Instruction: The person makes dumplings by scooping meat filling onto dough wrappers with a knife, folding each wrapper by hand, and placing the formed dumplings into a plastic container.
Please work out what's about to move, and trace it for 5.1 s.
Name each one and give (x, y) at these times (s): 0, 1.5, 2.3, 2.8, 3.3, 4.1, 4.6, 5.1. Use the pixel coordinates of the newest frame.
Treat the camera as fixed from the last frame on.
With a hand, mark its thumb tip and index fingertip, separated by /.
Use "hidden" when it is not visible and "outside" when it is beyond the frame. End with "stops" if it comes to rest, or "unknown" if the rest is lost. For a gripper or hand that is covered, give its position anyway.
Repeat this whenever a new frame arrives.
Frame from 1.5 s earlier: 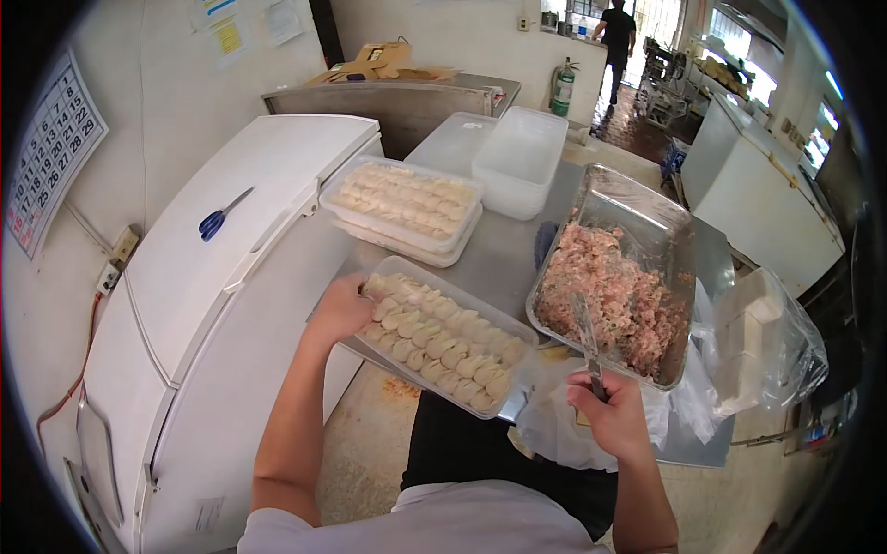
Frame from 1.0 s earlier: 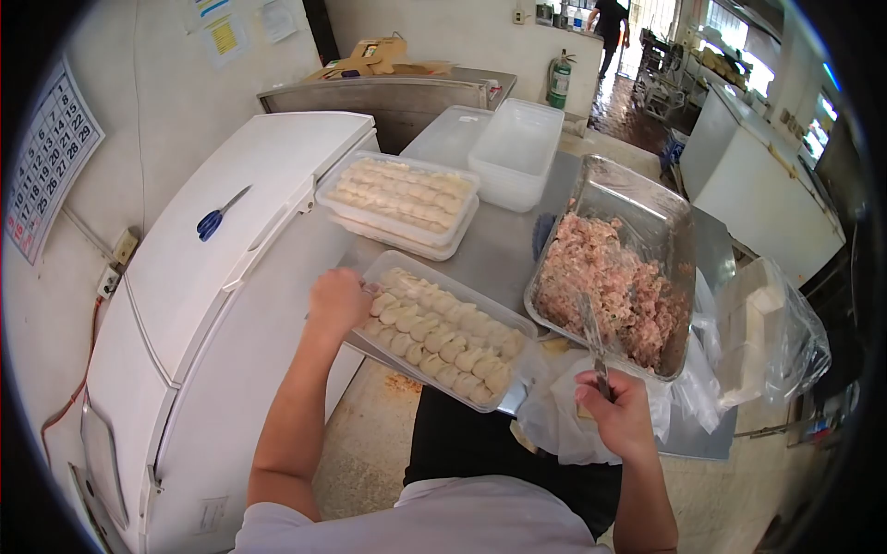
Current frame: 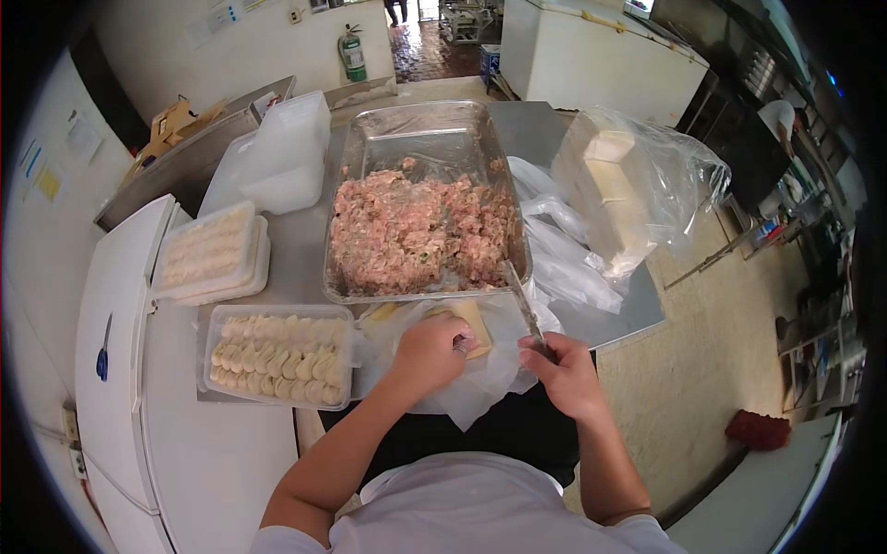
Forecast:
metal knife: (525, 310) (506, 227) (471, 269) (458, 277) (419, 273) (433, 291) (485, 279) (475, 305)
square dough wrapper: (468, 327) (425, 333) (377, 317) (358, 318) (393, 274) (392, 270) (397, 280) (427, 287)
left hand: (459, 348)/(465, 337) (392, 311)/(425, 309) (339, 303)/(379, 294) (321, 304)/(359, 292) (350, 261)/(382, 246) (349, 265)/(377, 246) (354, 274)/(383, 258) (388, 270)/(425, 263)
right hand: (524, 354)/(522, 349) (545, 250)/(536, 242) (517, 274)/(505, 268) (485, 276)/(476, 275) (465, 304)/(438, 281) (480, 325)/(458, 299) (512, 321)/(506, 299) (531, 346)/(504, 321)

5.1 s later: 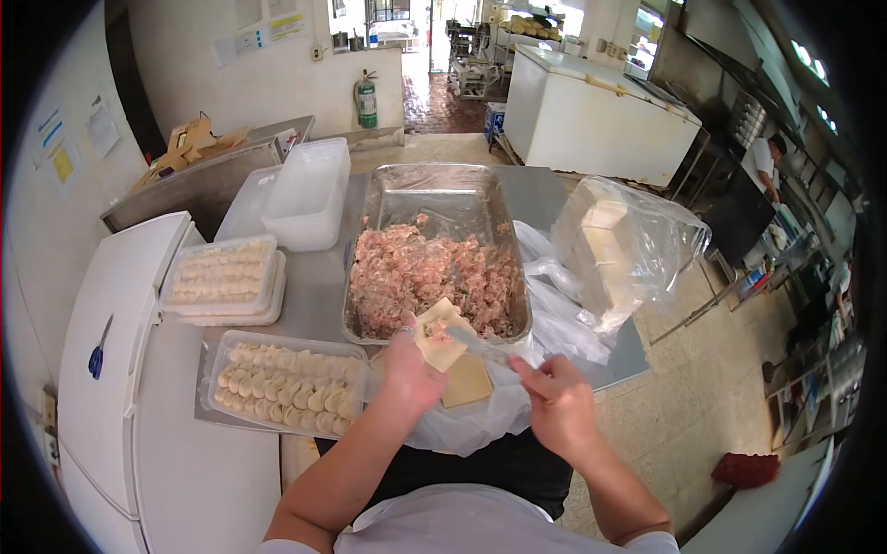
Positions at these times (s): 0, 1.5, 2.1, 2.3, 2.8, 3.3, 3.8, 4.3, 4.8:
metal knife: (488, 350) (443, 363) (478, 360) (457, 360) (415, 359) (387, 369) (437, 377) (510, 375) (542, 374)
square dough wrapper: (442, 334) (410, 337) (439, 394) (426, 403) (323, 380) (297, 360) hidden hidden hidden
left hand: (409, 316)/(441, 312) (423, 358)/(417, 339) (465, 415)/(444, 395) (454, 422)/(430, 404) (345, 370)/(342, 384) (311, 362)/(308, 371) (345, 384)/(339, 391) (345, 382)/(337, 391) (352, 382)/(346, 388)
right hand: (533, 386)/(513, 364) (489, 389)/(460, 371) (458, 401)/(454, 403) (448, 405)/(444, 405) (420, 391)/(421, 395) (360, 385)/(354, 387) (406, 383)/(399, 379) (487, 378)/(477, 374) (520, 375)/(508, 371)

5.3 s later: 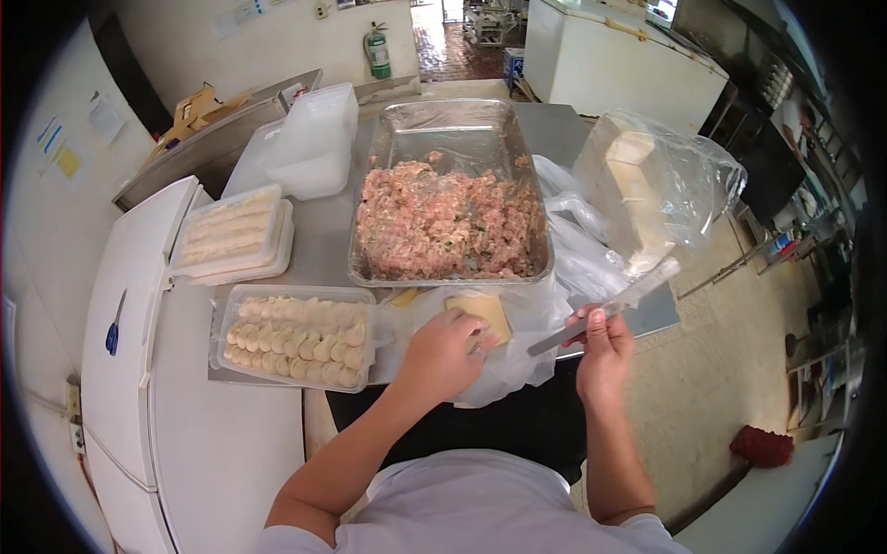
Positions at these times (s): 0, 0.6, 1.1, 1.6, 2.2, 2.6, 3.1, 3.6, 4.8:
metal knife: (606, 307) (604, 356) (571, 322) (532, 296) (555, 267) (525, 245) (502, 243) (495, 255) (462, 275)
square dough wrapper: (481, 316) (494, 321) (487, 323) (436, 299) (432, 325) (478, 334) (476, 332) (468, 335) (435, 266)
left hand: (492, 342)/(481, 327) (494, 332)/(486, 325) (472, 311)/(470, 311) (401, 297)/(417, 289) (398, 305)/(428, 299) (452, 315)/(474, 316) (456, 317)/(474, 323) (443, 319)/(468, 318) (388, 252)/(417, 241)
right hand: (599, 309)/(580, 316) (596, 358)/(576, 366) (568, 348)/(549, 355) (540, 324)/(526, 324) (566, 304)/(557, 286) (571, 250)/(555, 243) (551, 241)/(531, 235) (531, 253)/(516, 249) (513, 303)/(489, 285)

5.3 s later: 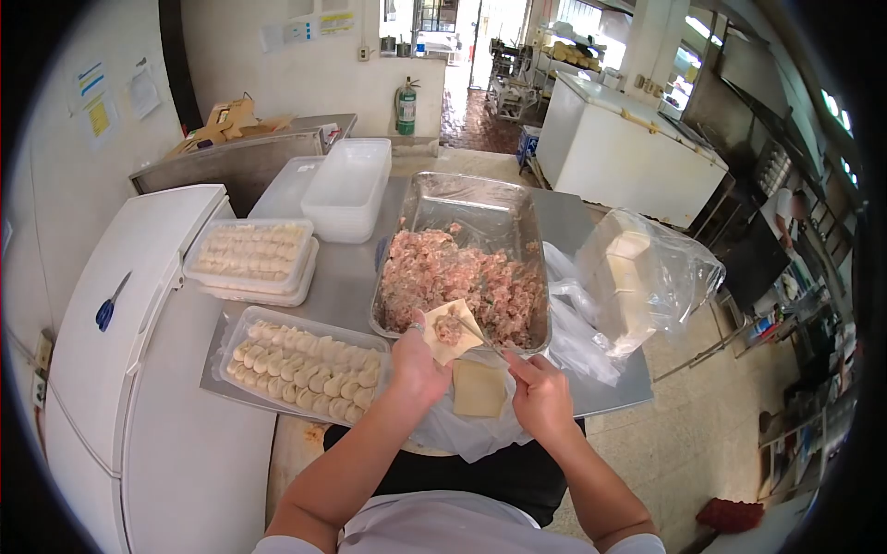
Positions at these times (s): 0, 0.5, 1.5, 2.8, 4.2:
metal knife: (488, 342) (544, 402) (460, 384) (496, 362) (541, 379)
square dough wrapper: (450, 331) (442, 330) (434, 357) (341, 343) hidden
left hand: (416, 310)/(441, 311) (408, 310)/(427, 310) (447, 386)/(446, 362) (361, 337)/(353, 350) (488, 407)/(489, 398)
right hand: (522, 376)/(508, 355) (544, 423)/(536, 409) (500, 415)/(480, 398) (474, 405)/(473, 411) (530, 416)/(528, 411)

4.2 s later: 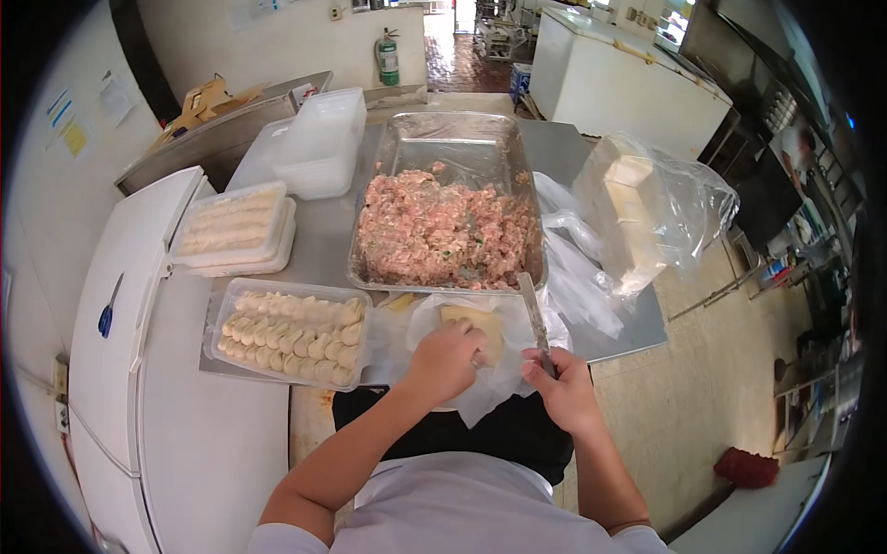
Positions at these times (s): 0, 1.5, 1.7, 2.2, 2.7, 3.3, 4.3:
metal knife: (536, 324) (501, 289) (506, 298) (506, 283) (529, 256) (501, 272) (450, 296)
square dough wrapper: (475, 330) (421, 322) (406, 326) (405, 322) (409, 332) (418, 331) (417, 290)
left hand: (481, 358)/(481, 348) (396, 316)/(413, 310) (368, 317)/(389, 307) (375, 307)/(401, 297) (378, 314)/(407, 308) (381, 310)/(413, 305) (374, 271)/(401, 267)
right hand: (525, 368)/(525, 361) (479, 332)/(479, 342) (493, 338)/(498, 344) (553, 294)/(535, 285) (574, 266)/(572, 266) (535, 267)/(530, 266) (502, 320)/(480, 302)

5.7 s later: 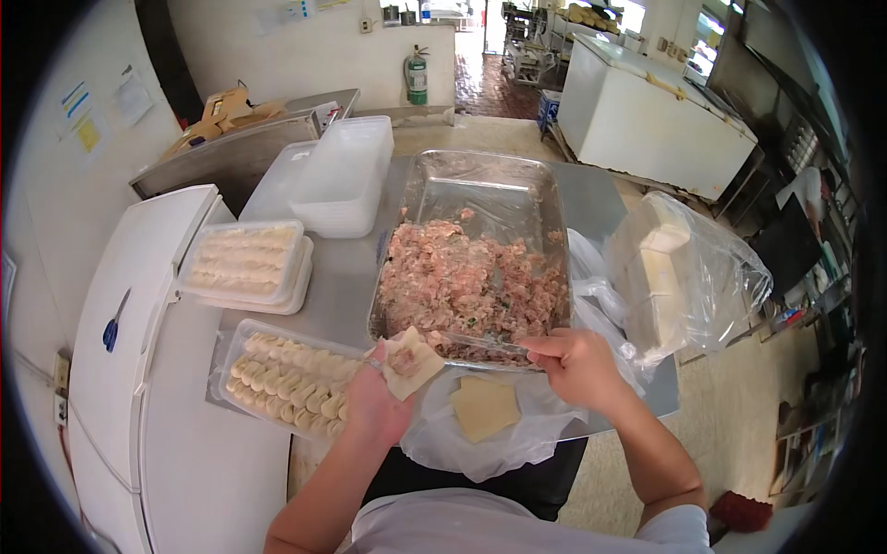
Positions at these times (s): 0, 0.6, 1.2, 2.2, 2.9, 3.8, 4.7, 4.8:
metal knife: (491, 343) (451, 386) (448, 418) (504, 413) (508, 411) (514, 411) (517, 404) (522, 401)
square dough wrapper: (409, 361) (419, 366) (402, 399) (447, 471) (342, 387) hidden hidden hidden
left hand: (376, 341)/(405, 334) (379, 342)/(414, 336) (429, 427)/(420, 403) (471, 481)/(458, 477) (349, 390)/(332, 389) (356, 381)/(350, 385) (348, 383)/(329, 403) (345, 386)/(330, 399)
right hand: (541, 356)/(523, 348) (512, 414)/(484, 396) (492, 445)/(472, 433) (477, 459)/(473, 457) (487, 458)/(487, 450) (497, 458)/(495, 447) (504, 453)/(502, 442) (508, 449)/(506, 439)

